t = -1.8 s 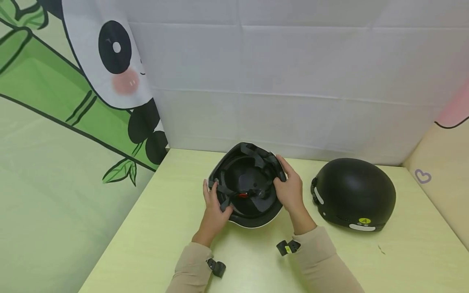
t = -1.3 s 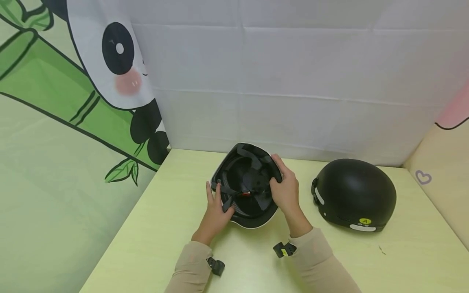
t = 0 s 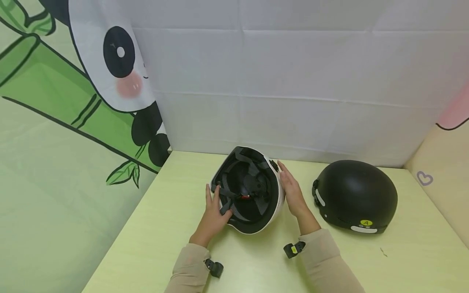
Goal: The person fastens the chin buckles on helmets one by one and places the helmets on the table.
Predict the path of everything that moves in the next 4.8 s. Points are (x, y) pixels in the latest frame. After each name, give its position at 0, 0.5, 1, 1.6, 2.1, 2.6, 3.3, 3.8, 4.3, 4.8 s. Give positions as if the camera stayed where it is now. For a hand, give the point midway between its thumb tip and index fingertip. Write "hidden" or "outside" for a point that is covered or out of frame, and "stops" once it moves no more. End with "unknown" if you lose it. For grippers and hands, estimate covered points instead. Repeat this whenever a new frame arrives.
white helmet: (248, 190) (248, 191) (249, 193) (251, 195) (251, 195) (252, 195) (250, 196) (252, 194) (257, 190) (262, 187)
left hand: (218, 197) (220, 197) (220, 198) (227, 184) (246, 174) (255, 171) (254, 173) (255, 172) (256, 171) (251, 171)

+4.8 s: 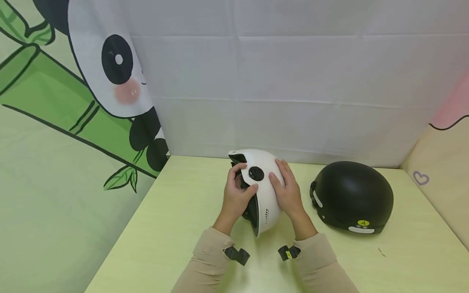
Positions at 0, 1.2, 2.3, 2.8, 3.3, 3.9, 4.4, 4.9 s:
white helmet: (257, 190) (253, 190) (245, 190) (242, 189) (241, 189) (239, 192) (237, 190) (226, 187)
left hand: (245, 175) (223, 178) (211, 178) (212, 175) (223, 167) (234, 170) (223, 167) (206, 166)
right hand: (267, 167) (246, 164) (268, 170) (266, 171) (266, 172) (263, 173) (256, 170) (242, 168)

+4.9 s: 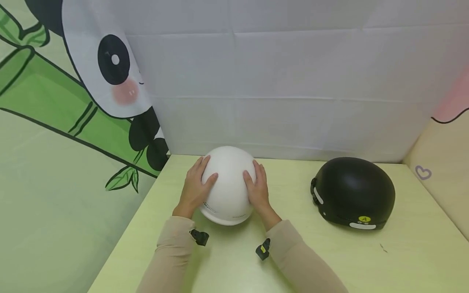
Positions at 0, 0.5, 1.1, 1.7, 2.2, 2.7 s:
white helmet: (227, 185) (216, 185) stops
left hand: (207, 165) (191, 166) (184, 172) (183, 173) (182, 173) (193, 164)
right hand: (243, 166) (226, 165) (214, 170) (211, 171) (212, 171) (225, 174)

